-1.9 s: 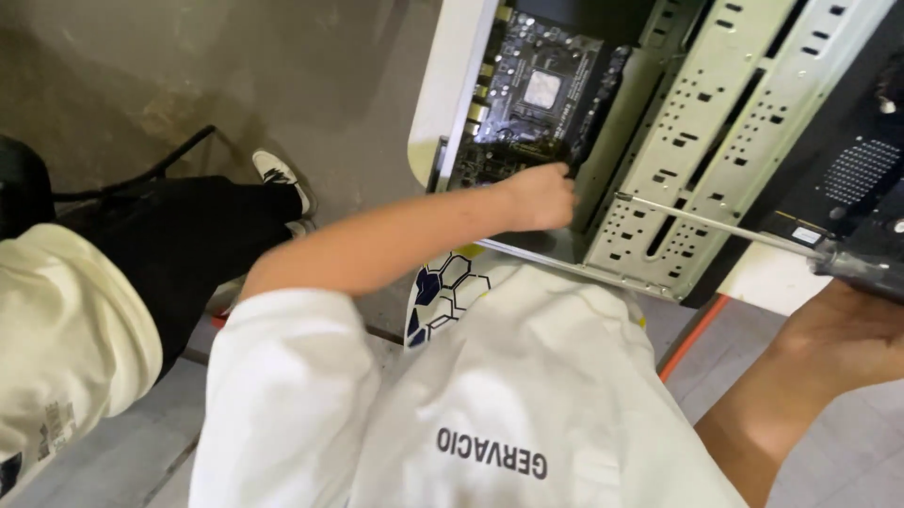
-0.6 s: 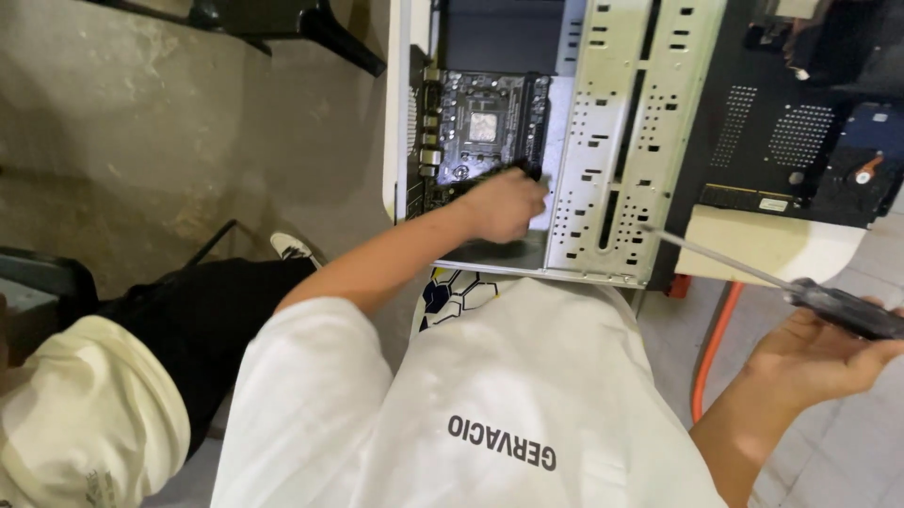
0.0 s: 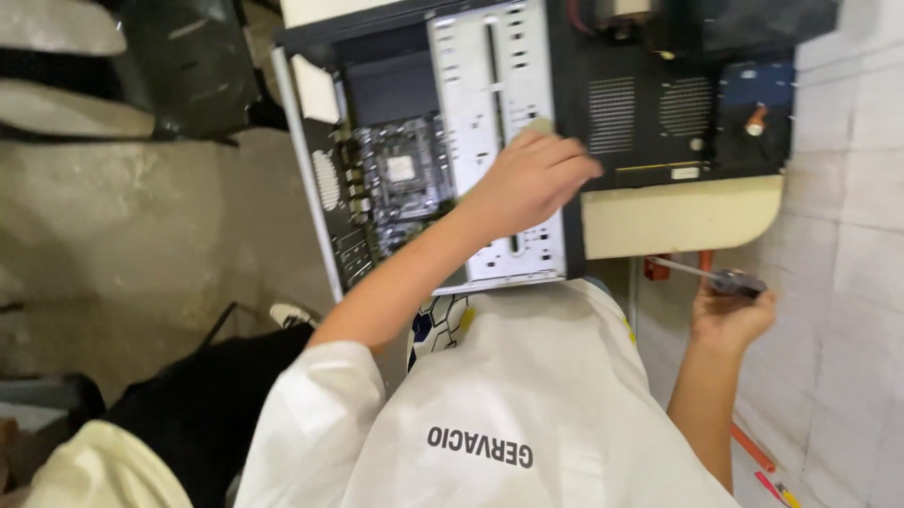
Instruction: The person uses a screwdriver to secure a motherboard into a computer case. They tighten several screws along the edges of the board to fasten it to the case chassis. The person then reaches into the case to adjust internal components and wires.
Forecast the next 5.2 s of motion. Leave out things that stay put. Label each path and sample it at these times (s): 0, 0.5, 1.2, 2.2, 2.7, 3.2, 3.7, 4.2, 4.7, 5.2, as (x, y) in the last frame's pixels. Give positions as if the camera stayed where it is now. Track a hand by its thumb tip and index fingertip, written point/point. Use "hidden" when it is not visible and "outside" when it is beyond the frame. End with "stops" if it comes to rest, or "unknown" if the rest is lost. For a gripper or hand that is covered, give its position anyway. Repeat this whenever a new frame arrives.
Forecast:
black-handled screwdriver: (710, 275) (720, 308) (717, 282) (658, 214) (652, 219) stops
RAM stick with white label: (660, 175) (660, 175) (660, 175) (660, 175) (646, 174) (645, 162) (710, 378) (555, 416) hidden hidden
left hand: (579, 173)/(590, 173) (615, 245)/(609, 241) (620, 176)/(621, 178) (620, 190)/(593, 186) (629, 186)/(595, 184) (605, 167)/(594, 166) (567, 352)/(549, 348) (433, 437)/(449, 423) (354, 442)/(365, 431) (449, 466)/(493, 454)
right hand: (772, 292)/(753, 280) (791, 331)/(762, 318) (801, 302)/(783, 289) (702, 204)/(728, 187) (669, 187)/(683, 177) (679, 174)/(684, 173) (799, 374)/(802, 351) (726, 384)/(685, 378) (637, 438)/(621, 441) (810, 294)/(805, 314)

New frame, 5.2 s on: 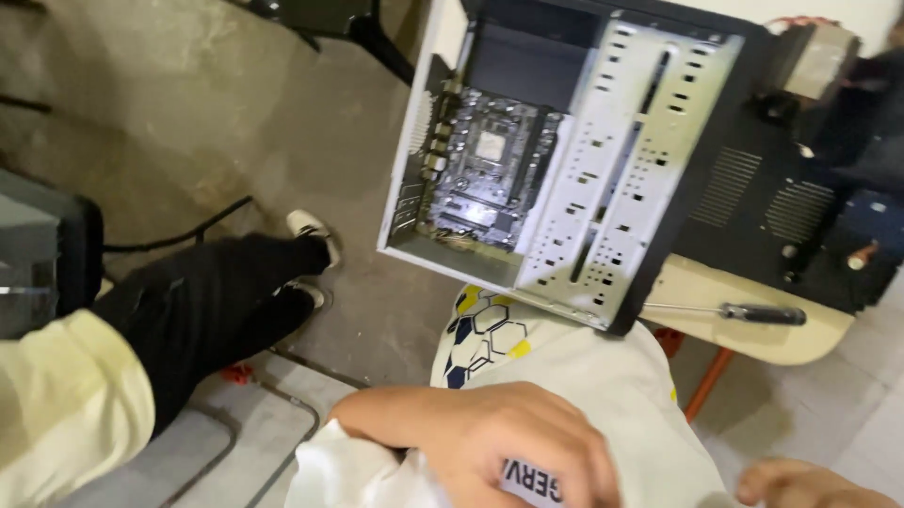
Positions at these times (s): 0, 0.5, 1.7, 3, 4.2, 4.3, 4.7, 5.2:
RAM stick with white label: hidden hidden hidden (671, 326) (539, 98) (547, 100) (548, 149) (547, 155)
left hand: outside (389, 465)/(434, 474) (381, 485)/(401, 477) (538, 107)/(546, 115) (360, 116)/(370, 100) (310, 131)/(323, 121) (312, 155)/(320, 141) (322, 152)/(328, 138)
right hand: (896, 475)/(875, 490) outside outside (727, 362)/(742, 375) (557, 78)/(559, 72) (561, 77)/(562, 69) (573, 118)/(579, 114) (572, 112)/(568, 113)

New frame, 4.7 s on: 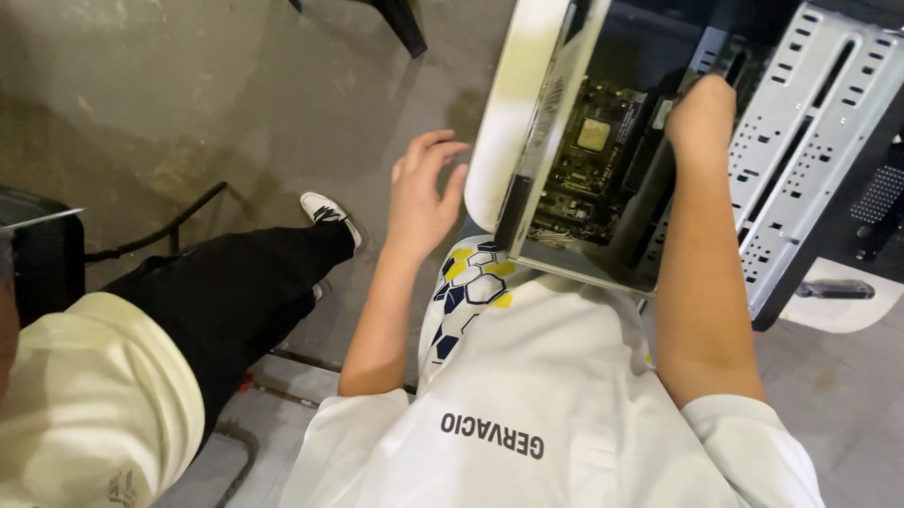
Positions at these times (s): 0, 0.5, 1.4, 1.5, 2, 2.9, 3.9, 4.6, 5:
left hand: (461, 169)/(465, 151) (472, 164)/(475, 147) (477, 167)/(478, 147) (479, 167)/(480, 147) (484, 166)/(484, 142) (536, 160)/(540, 136) (523, 166)/(527, 141) (676, 96)/(661, 81) (667, 99)/(647, 90)
right hand: (685, 109)/(690, 105) (681, 102)/(675, 102) (668, 105)/(667, 98) (667, 107)/(675, 95) (638, 169)/(668, 158) (624, 177)/(644, 177) (643, 153)/(651, 156) (627, 249)/(617, 234) (607, 240)/(611, 244)

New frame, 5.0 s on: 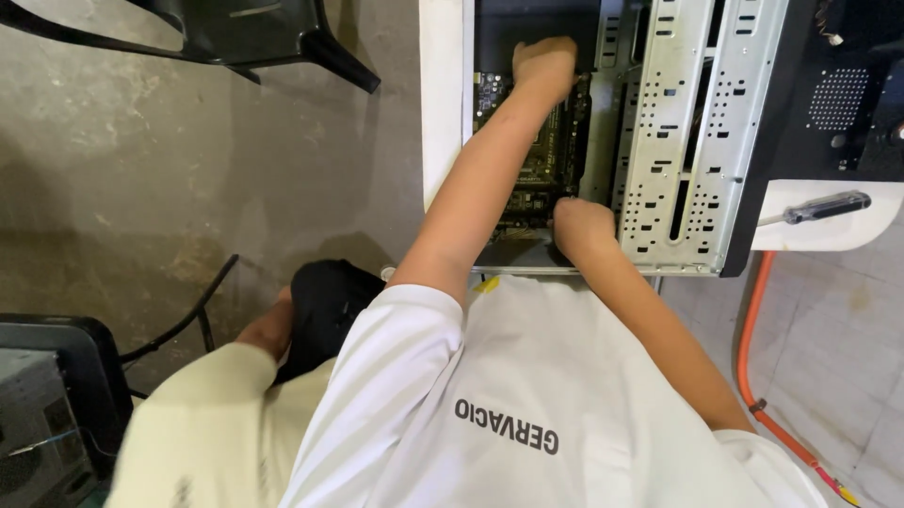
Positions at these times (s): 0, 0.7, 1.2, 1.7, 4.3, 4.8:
RAM stick with white label: (576, 138) (577, 130) (573, 127) (570, 130) (571, 133) (580, 119)
left hand: (580, 78)/(560, 74) (555, 89)/(564, 40) (558, 88)/(562, 43) (544, 107)/(556, 89) unknown
right hand: (562, 228)/(568, 230) (580, 214)/(571, 165) (567, 214)/(562, 161) (561, 212)/(560, 165) (565, 214)/(562, 165) (581, 212)/(571, 151)

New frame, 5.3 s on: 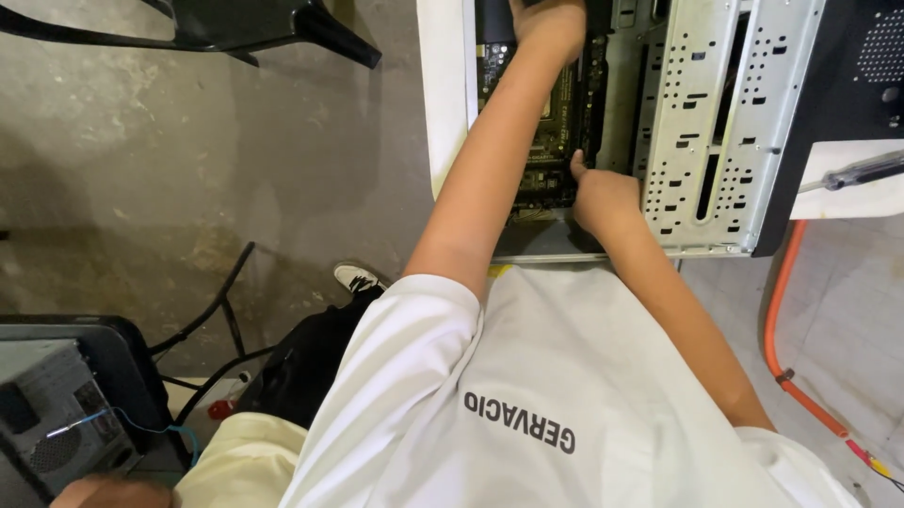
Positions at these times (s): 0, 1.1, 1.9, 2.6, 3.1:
RAM stick with white label: (589, 104) (598, 128) (598, 128) (598, 128) hidden
left hand: (540, 27)/(533, 18) (570, 169)/(635, 89) (615, 95)/outside (596, 77)/(588, 35) outside
right hand: (596, 204)/(573, 153) (683, 193)/(696, 159) (684, 194)/(695, 160) outside outside

